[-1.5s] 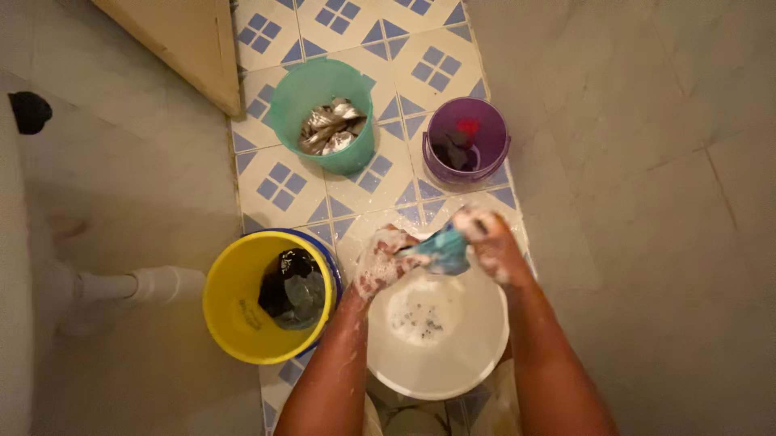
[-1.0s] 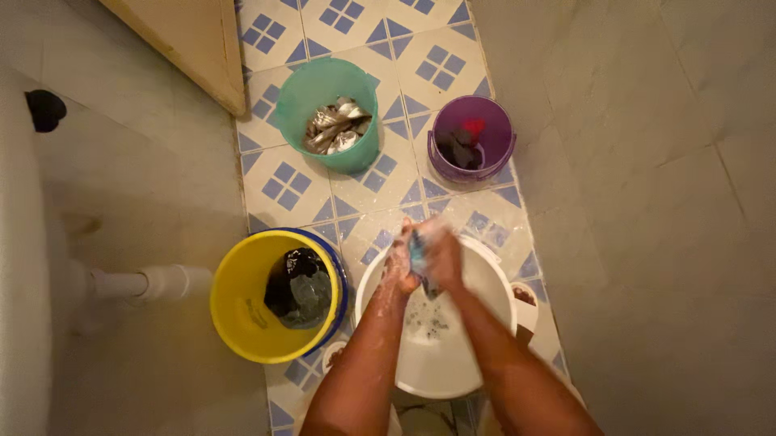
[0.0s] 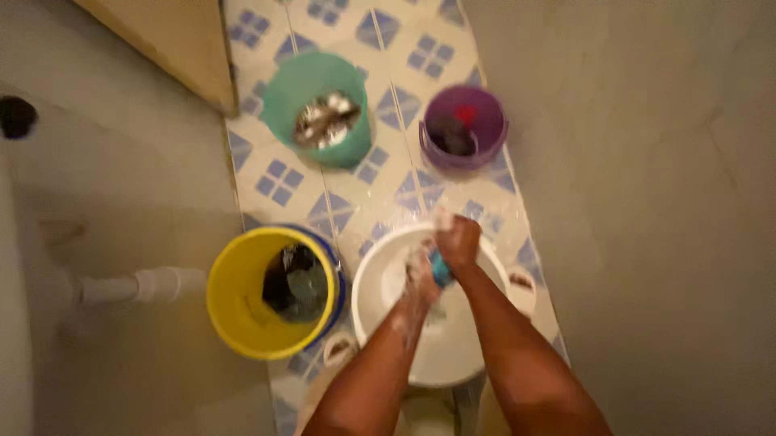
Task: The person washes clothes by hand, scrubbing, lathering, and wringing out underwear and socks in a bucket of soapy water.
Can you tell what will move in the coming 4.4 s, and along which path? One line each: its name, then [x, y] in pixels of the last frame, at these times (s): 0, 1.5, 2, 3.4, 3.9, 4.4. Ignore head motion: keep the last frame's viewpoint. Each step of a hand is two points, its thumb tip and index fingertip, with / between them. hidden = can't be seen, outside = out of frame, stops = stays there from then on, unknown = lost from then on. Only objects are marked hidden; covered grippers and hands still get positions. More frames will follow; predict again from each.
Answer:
turquoise underwear with navy trim: [441, 268] [431, 245] [435, 237] [435, 273] [448, 269] [428, 265]
left hand: [450, 238]/[453, 234] [434, 238]/[426, 227] [416, 235]/[411, 227] [437, 235]/[435, 241] [427, 222]/[431, 228] [417, 236]/[423, 241]
right hand: [434, 221]/[440, 217] [433, 223]/[431, 221] [466, 213]/[462, 204] [434, 230]/[437, 228] [400, 253]/[405, 253] [435, 224]/[442, 231]

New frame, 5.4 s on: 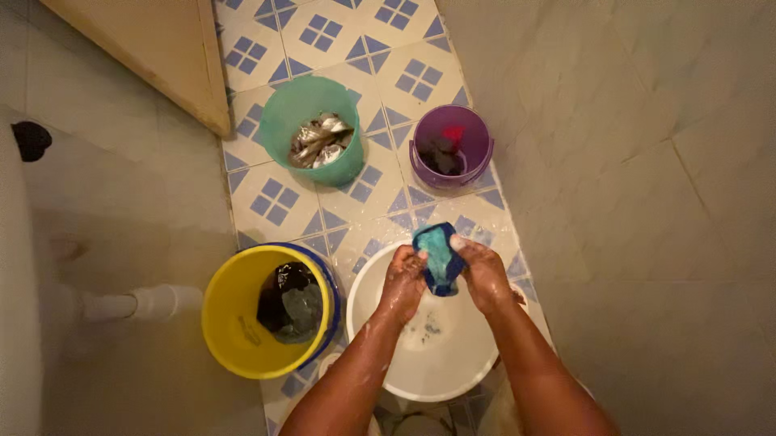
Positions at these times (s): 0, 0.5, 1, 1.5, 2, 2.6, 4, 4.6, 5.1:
turquoise underwear with navy trim: [439, 257] [441, 236] [453, 244] [435, 253] [453, 272] [420, 284] [426, 274] [429, 274] [459, 274]
left hand: [425, 255]/[423, 254] [383, 235]/[394, 229] [420, 249]/[426, 246] [386, 232]/[391, 236] [385, 255]/[387, 252] [371, 263]/[374, 254] [417, 235]/[423, 238] [417, 239]/[425, 243] [412, 233]/[422, 239]
right hand: [459, 240]/[452, 238] [498, 226]/[478, 216] [495, 221]/[478, 223] [472, 235]/[470, 202] [464, 264]/[459, 262] [391, 304]/[388, 301] [423, 244]/[421, 239] [418, 235]/[419, 230] [408, 250]/[410, 245]

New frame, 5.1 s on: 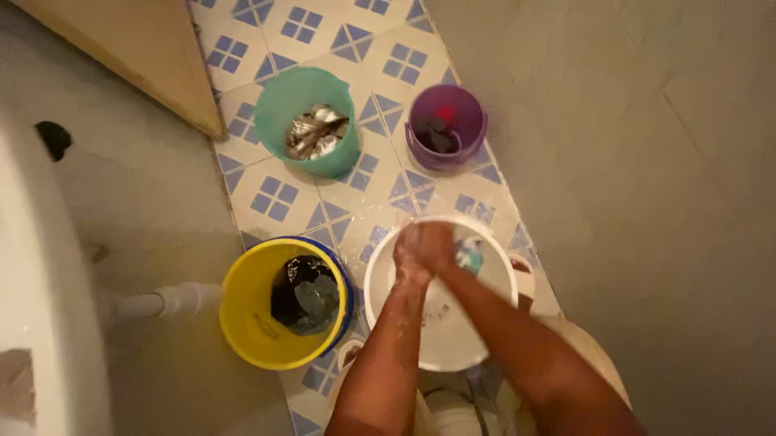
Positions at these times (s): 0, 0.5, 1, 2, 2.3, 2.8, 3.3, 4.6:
turquoise underwear with navy trim: [464, 256] [443, 265] [425, 253] [445, 305] [435, 266] [415, 266] [453, 261] [434, 267]
left hand: [415, 221]/[425, 226] [412, 233]/[424, 239] [415, 261]/[414, 249] [429, 323]/[428, 314] [411, 269]/[408, 252] [406, 243]/[411, 233] [408, 239]/[413, 231] [423, 236]/[430, 236]
right hand: [413, 239]/[415, 233] [401, 278]/[404, 271] [447, 258]/[440, 249] [475, 300]/[466, 293] [464, 251]/[450, 236] [410, 237]/[412, 223] [396, 255]/[399, 244] [412, 232]/[423, 230]

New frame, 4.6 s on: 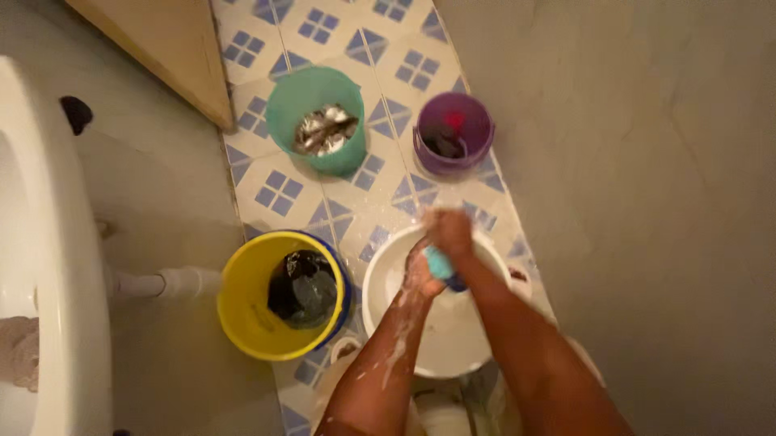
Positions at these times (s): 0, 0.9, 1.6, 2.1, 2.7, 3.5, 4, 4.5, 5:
turquoise underwear with navy trim: [443, 266] [449, 246] [458, 232] [430, 240] [437, 226] [459, 221] [440, 238] [450, 249] [449, 265]
left hand: [435, 235]/[442, 235] [417, 235]/[441, 239] [407, 237]/[417, 227] [402, 217]/[434, 211] [407, 219]/[408, 210] [383, 222]/[386, 212] [393, 231]/[390, 209] [414, 235]/[415, 244] [408, 240]/[414, 234]
right hand: [423, 231]/[434, 231] [480, 211]/[465, 198] [515, 199]/[496, 195] [460, 220]/[467, 230] [470, 213]/[463, 216] [542, 191]/[518, 188] [466, 246]/[469, 234] [487, 217]/[484, 217] [473, 246]/[466, 235]

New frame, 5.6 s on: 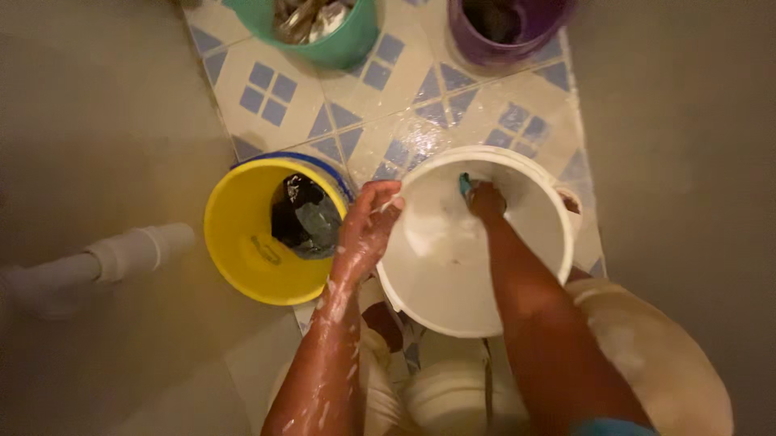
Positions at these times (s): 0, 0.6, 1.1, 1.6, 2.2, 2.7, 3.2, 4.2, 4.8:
turquoise underwear with navy trim: [468, 187] [431, 240] [488, 206] [458, 194] [445, 192] [472, 196] [463, 181] [519, 197] [500, 203]
left hand: [400, 204]/[395, 189] [415, 217]/[414, 202] [469, 184]/[472, 176] [463, 167]/[472, 164] [459, 159]/[471, 158] [474, 155]/[488, 157] [460, 153]/[476, 155] [470, 207]/[456, 180] [424, 183]/[430, 178]
right hand: [461, 200]/[472, 193] [431, 227]/[425, 217] [524, 184]/[528, 167] [466, 145]/[470, 129] [445, 171]/[450, 155] [475, 137]/[483, 123] [429, 202]/[434, 186] [586, 157]/[562, 135] [601, 150]/[572, 134]

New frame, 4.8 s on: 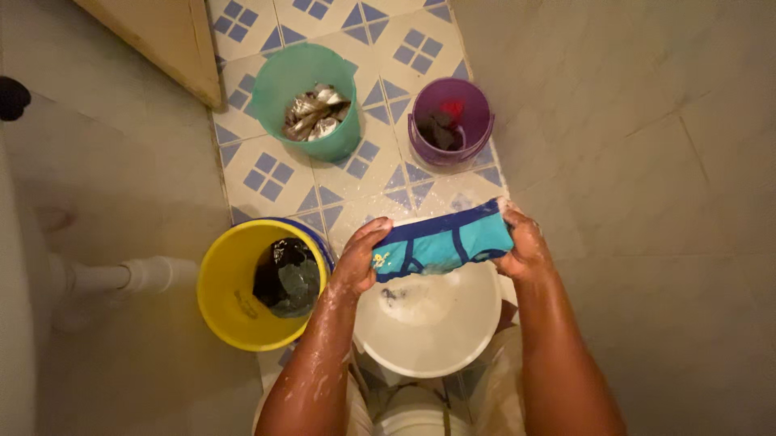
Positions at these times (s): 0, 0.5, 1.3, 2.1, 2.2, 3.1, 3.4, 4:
turquoise underwear with navy trim: [439, 242] [421, 254] [427, 262] [422, 254] [423, 250] [420, 282] [412, 265] [406, 259]
left hand: [383, 227]/[388, 224] [383, 252]/[384, 241] [397, 270]/[394, 248] [414, 268]/[416, 248] [419, 271]/[426, 238] [407, 265]/[423, 249] [412, 263]/[415, 253] [408, 278]/[407, 262]
right hand: [502, 205]/[484, 195] [432, 271]/[437, 264] [426, 252]/[432, 250] [434, 233]/[425, 229] [436, 223]/[413, 236] [407, 292]/[406, 284] [413, 276]/[417, 257] [411, 266]/[421, 257]

